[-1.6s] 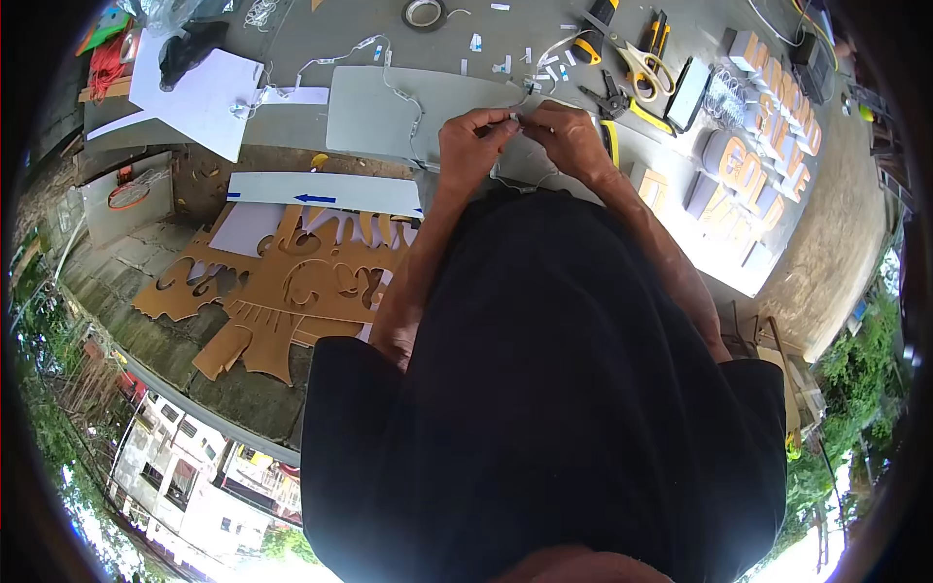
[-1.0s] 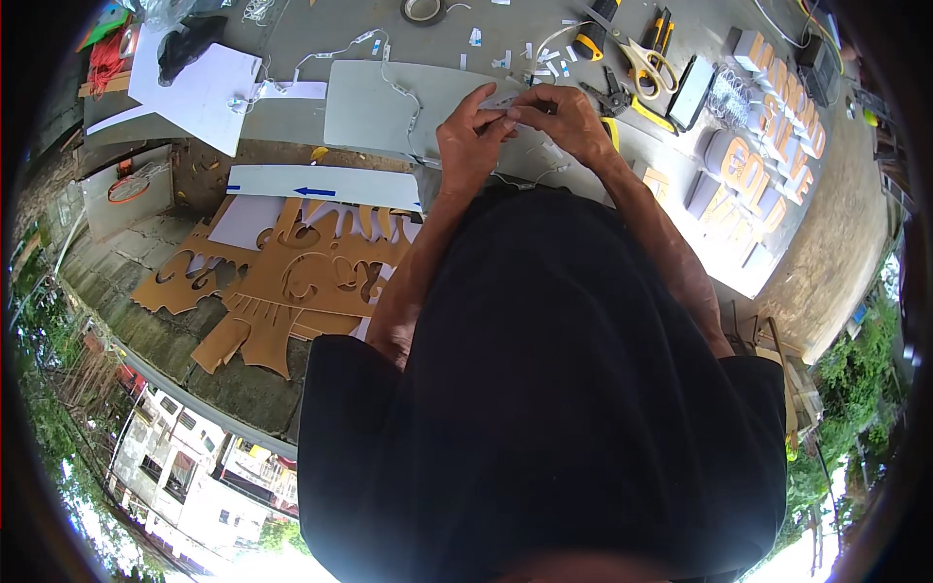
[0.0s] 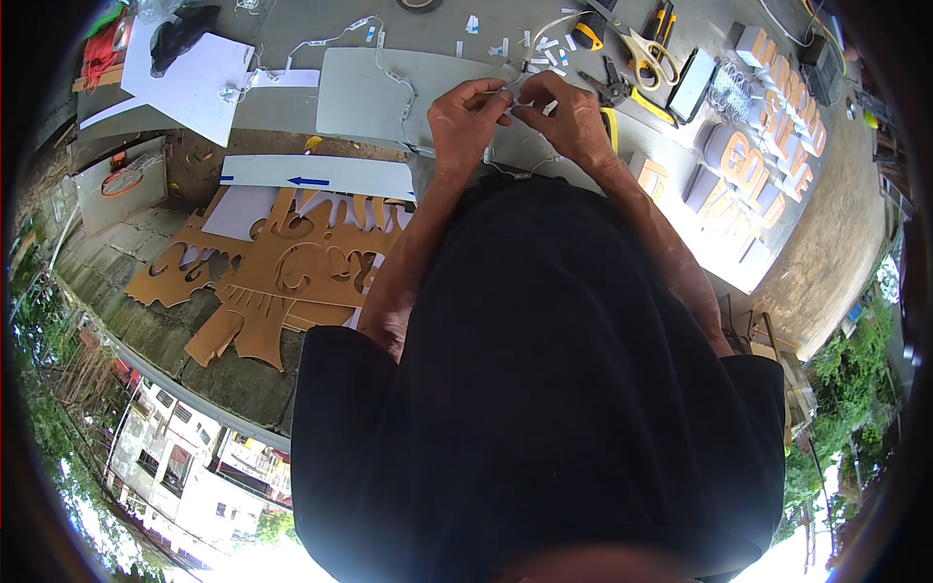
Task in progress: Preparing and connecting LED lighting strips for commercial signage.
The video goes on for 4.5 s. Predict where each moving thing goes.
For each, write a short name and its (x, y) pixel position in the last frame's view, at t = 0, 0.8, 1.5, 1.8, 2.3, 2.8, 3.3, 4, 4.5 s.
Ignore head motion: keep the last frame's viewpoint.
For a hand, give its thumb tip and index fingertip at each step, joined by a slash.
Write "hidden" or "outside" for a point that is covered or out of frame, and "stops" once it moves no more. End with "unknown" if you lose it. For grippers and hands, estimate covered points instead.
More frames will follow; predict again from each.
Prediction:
white letter D piece with LED strips and wire lead: (513, 102) (515, 111) (521, 117) stops
left hand: (507, 95)/(504, 83) (503, 109)/(492, 97) (515, 109)/(511, 89) stops
right hand: (520, 108)/(526, 90) (540, 89)/(541, 81) (535, 102)/(535, 91) stops

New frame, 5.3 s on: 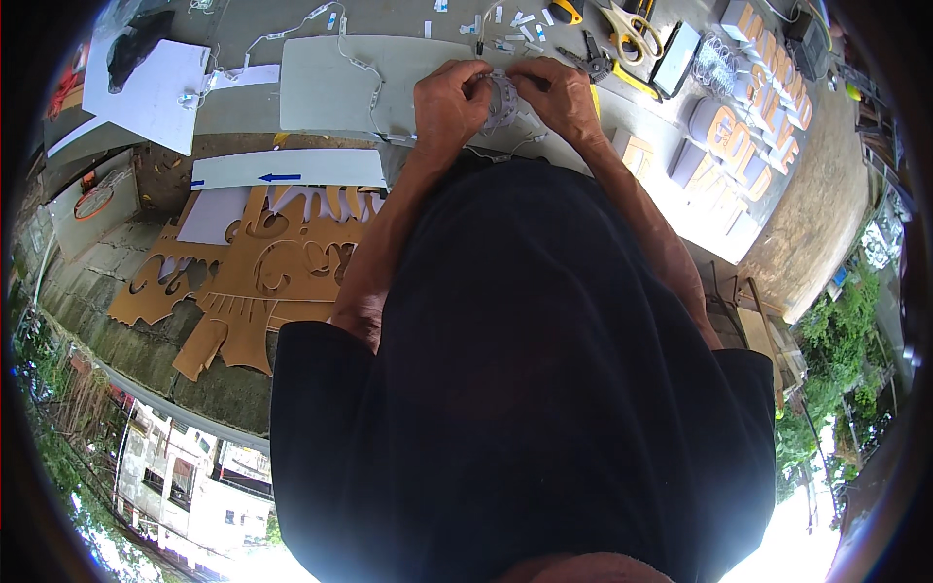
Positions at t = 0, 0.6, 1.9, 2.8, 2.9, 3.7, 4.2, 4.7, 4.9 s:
left hand: (489, 80)/(488, 65) (490, 80)/(488, 65) (488, 81)/(483, 60) (491, 75)/(475, 58) (490, 74)/(470, 54) (492, 73)/(473, 56) (494, 72)/(473, 57) (507, 80)/(494, 74) (510, 84)/(500, 75)

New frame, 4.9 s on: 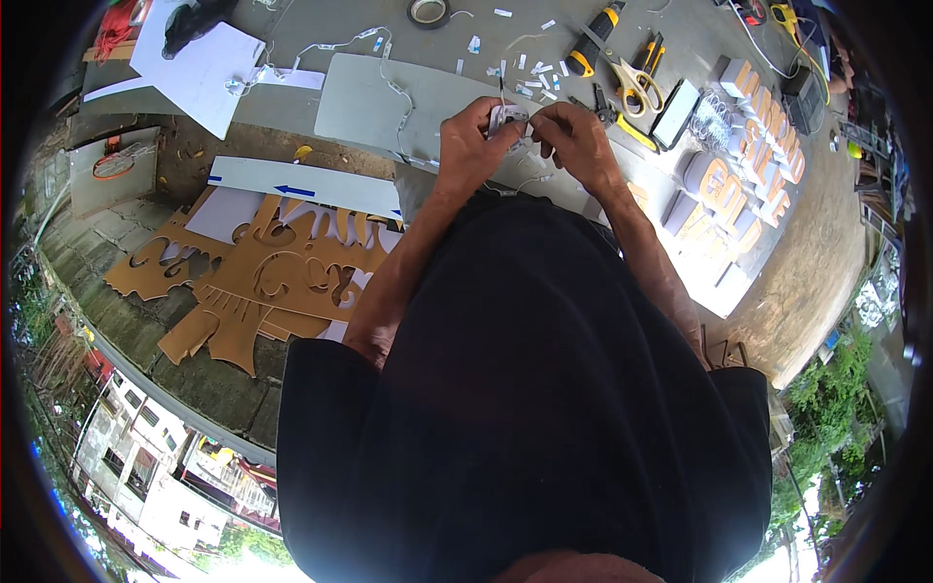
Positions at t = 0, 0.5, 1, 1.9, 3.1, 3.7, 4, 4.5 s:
white letter D piece with LED strips and wire lead: (509, 128) (501, 127) (502, 143) (519, 146) (506, 132) (510, 127) (512, 128) (502, 124)
right hand: (536, 120)/(538, 125) (532, 130)/(530, 139) (536, 141)/(537, 129) (549, 139)/(543, 151) (530, 157)/(536, 150) (531, 147)/(532, 141) (529, 144)/(529, 147) (529, 137)/(532, 139)

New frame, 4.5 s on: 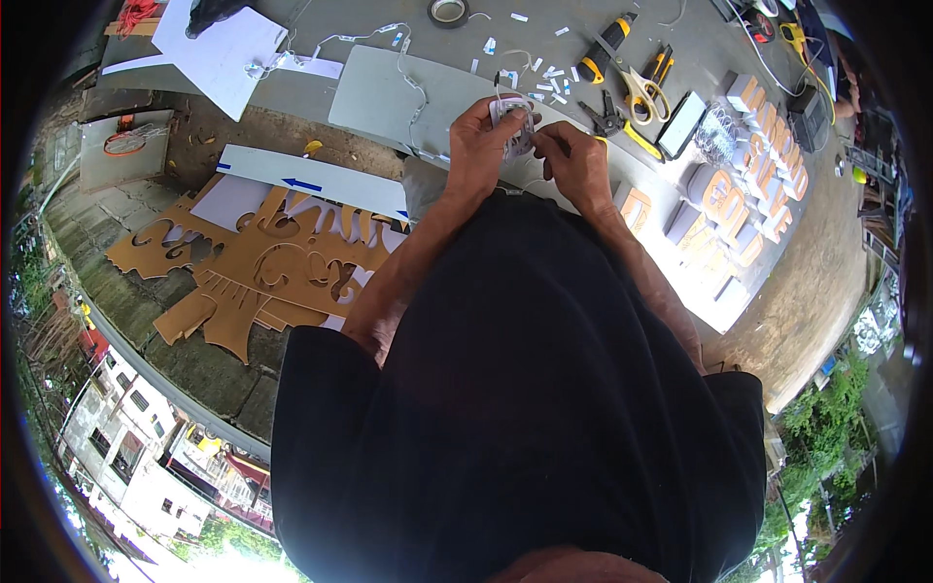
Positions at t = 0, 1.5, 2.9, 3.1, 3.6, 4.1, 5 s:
white letter D piece with LED strips and wire lead: (513, 124) (511, 116) (509, 106) (508, 110) (518, 116) (521, 119) (532, 118)
left hand: (523, 114)/(525, 104) (511, 102)/(514, 89) (514, 102)/(514, 77) (510, 101)/(515, 83) (482, 91)/(525, 87) (490, 91)/(529, 89) (533, 145)/(548, 118)

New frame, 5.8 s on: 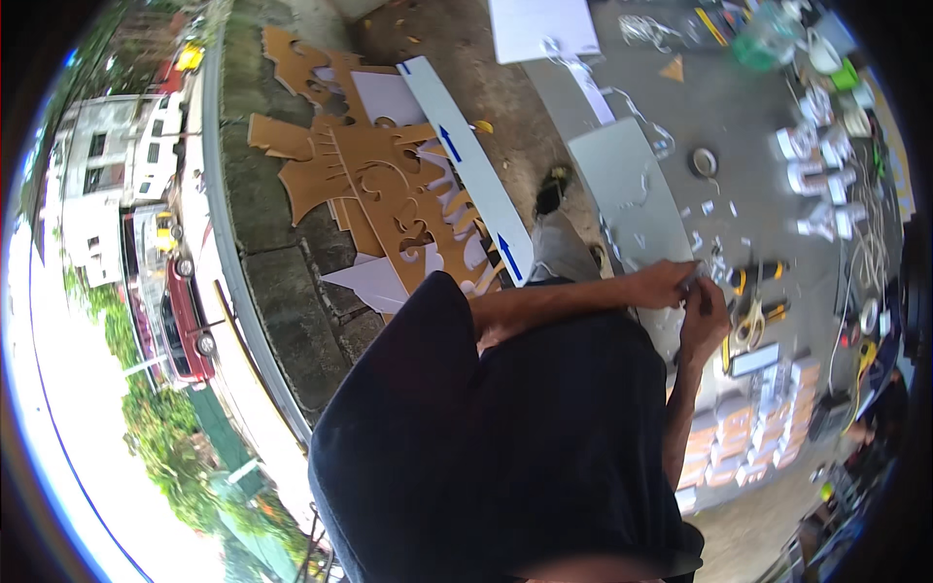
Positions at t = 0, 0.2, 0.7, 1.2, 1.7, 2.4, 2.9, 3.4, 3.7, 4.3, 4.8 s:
white letter D piece with LED strips and wire lead: (709, 275) (698, 261) (688, 252) (684, 250) (694, 243) (696, 237) (680, 247) (686, 268) stops
left hand: (685, 298)/(697, 283) (685, 282)/(696, 267) (683, 273)/(693, 264) (679, 272)/(689, 261) (684, 267)/(691, 249) (686, 270)/(696, 231) (677, 265)/(691, 248) (677, 260)/(701, 254) (677, 275)/(702, 254) (677, 287)/(702, 263) (674, 285)/(698, 261)
right hand: (697, 286)/(702, 277) (696, 278)/(698, 265) (700, 263)/(693, 250) (695, 262)/(692, 251) (697, 258)/(699, 251) (700, 254)/(699, 251) (699, 264)/(700, 254) (703, 302)/(708, 289) (684, 305)/(687, 290) (672, 301)/(680, 293) (672, 304)/(678, 296)

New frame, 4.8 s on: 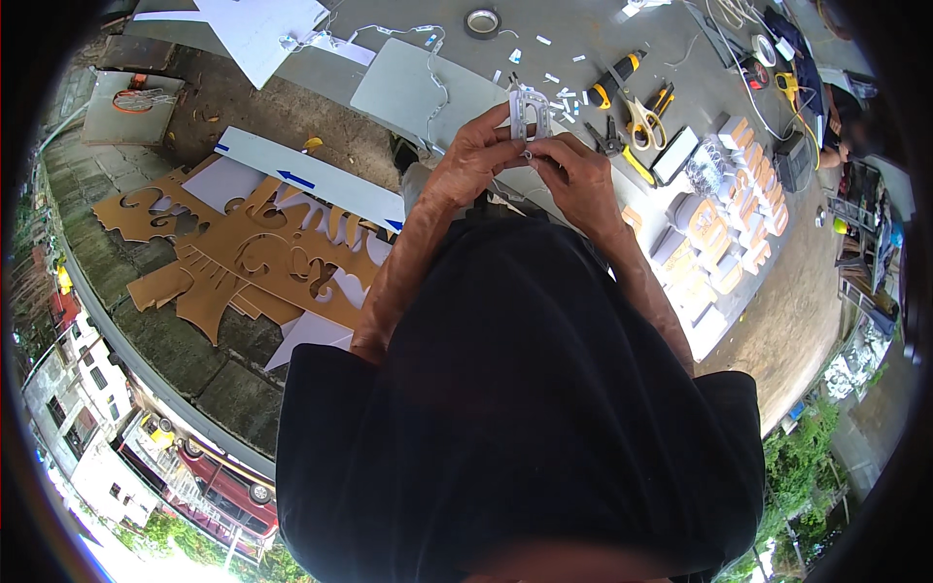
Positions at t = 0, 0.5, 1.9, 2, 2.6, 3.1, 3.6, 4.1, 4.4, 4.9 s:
white letter D piece with LED strips and wire lead: (529, 117) (529, 118) (533, 113) (531, 112) (533, 112) (541, 122) (545, 126) (542, 122) (543, 136) (546, 115)
left hand: (524, 144)/(534, 106) (524, 142)/(532, 110) (530, 141)/(533, 97) (529, 141)/(532, 96) (529, 138)/(537, 98) (539, 148)/(545, 102) (536, 154)/(546, 108) (536, 144)/(544, 104) (536, 153)/(547, 122) (538, 137)/(551, 115)
right hand: (535, 162)/(535, 151) (532, 167)/(532, 153) (540, 147)/(540, 142) (538, 149)/(536, 147) (541, 151)/(541, 153) (564, 121)/(569, 112) (565, 121)/(569, 116) (585, 110)/(578, 109) (563, 144)/(561, 146) (648, 188)/(650, 181)

